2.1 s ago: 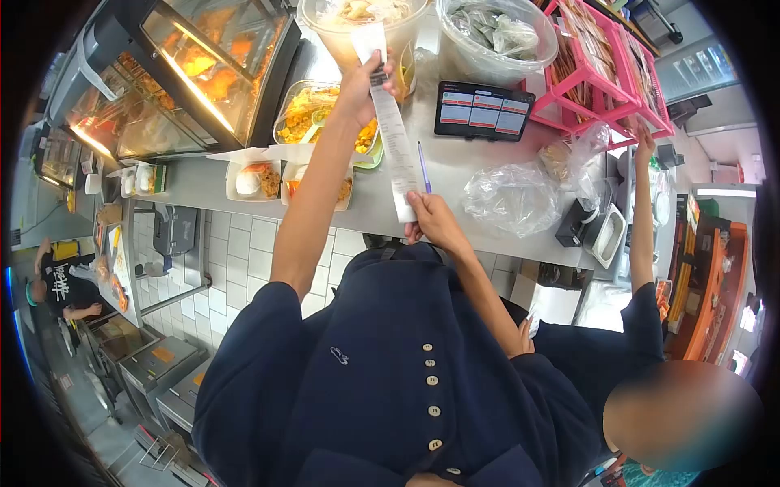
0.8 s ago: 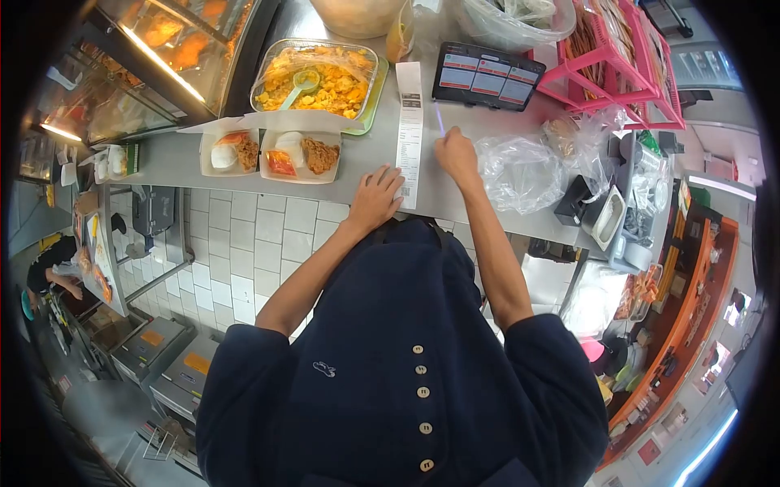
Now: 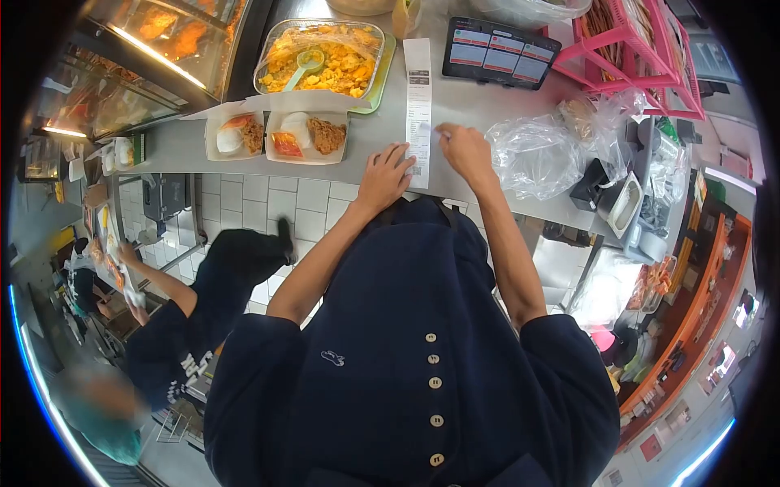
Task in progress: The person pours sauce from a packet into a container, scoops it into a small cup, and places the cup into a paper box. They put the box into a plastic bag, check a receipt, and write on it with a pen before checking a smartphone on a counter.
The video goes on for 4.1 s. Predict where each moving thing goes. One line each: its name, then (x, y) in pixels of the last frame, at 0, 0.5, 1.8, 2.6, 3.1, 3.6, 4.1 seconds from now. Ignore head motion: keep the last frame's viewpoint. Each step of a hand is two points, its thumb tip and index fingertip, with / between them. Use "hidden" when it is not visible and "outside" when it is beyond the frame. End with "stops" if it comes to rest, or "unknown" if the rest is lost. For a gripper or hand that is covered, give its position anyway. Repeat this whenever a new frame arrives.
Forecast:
purple pen: (441, 133) (431, 111) (405, 122) (405, 122) (405, 122) (421, 120) (428, 167)
paper meal box with red lid: (307, 134) (306, 134) (350, 149) (325, 143) (304, 130) stops
left hand: (409, 177)/(413, 160) (345, 157)/(336, 150) (297, 146)/(307, 153) (280, 153)/(291, 161) (305, 159)/(320, 167) (430, 202)/(422, 178) (425, 196)/(412, 178)
right hand: (445, 137)/(440, 133) (438, 135)/(440, 117) (378, 118)/(389, 125) (356, 146)/(365, 137) (390, 140)/(393, 132) (437, 132)/(442, 130) (448, 171)/(442, 160)

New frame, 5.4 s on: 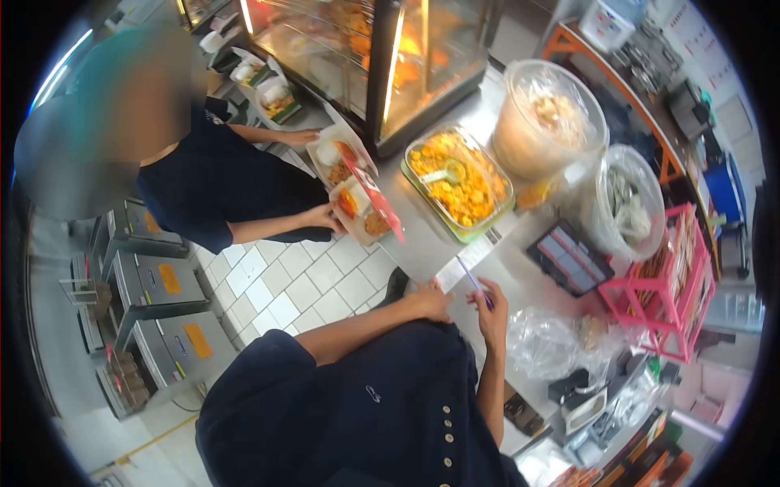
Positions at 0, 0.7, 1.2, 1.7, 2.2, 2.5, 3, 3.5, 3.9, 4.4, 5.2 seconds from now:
purple pen: (475, 282) (478, 288) (480, 288) (489, 287) (497, 292) (494, 286) stops
right hand: (478, 290)/(479, 279) (484, 298)/(480, 303) (485, 298)/(481, 301) (492, 296)/(487, 298) (498, 297)/(499, 299) stops

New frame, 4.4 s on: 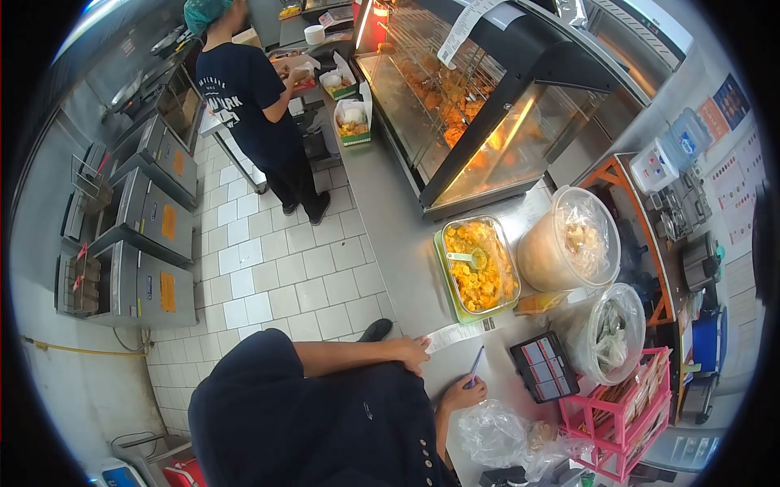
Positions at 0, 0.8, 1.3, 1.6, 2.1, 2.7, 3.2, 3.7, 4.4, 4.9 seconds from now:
left hand: (418, 377)/(427, 358) (417, 377)/(427, 359) (418, 370)/(428, 357) (420, 288)/(427, 291) (356, 140)/(367, 151) (416, 340)/(395, 310) (411, 343)/(396, 309) (410, 344)/(396, 313) (411, 343)/(398, 308) (409, 340)/(395, 316)
right hand: (472, 376)/(476, 380) (472, 376)/(476, 380) (441, 350)/(454, 344) stops

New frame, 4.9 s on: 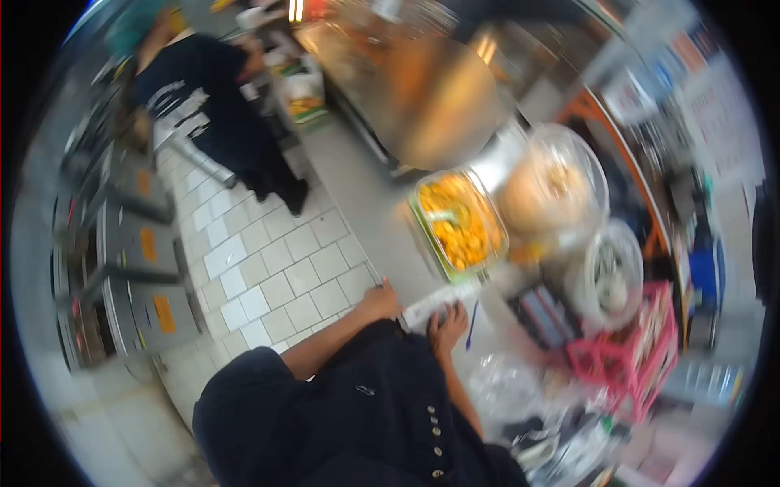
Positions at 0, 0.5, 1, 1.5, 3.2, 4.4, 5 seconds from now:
left hand: (403, 310)/(384, 288) (416, 331)/(440, 317) (439, 333)/(456, 317) (397, 447)/(408, 440) outside outside outside
right hand: (437, 314)/(448, 305) (451, 341)/(464, 338) (353, 427)/(351, 429) (320, 451)/(317, 447) outside outside outside

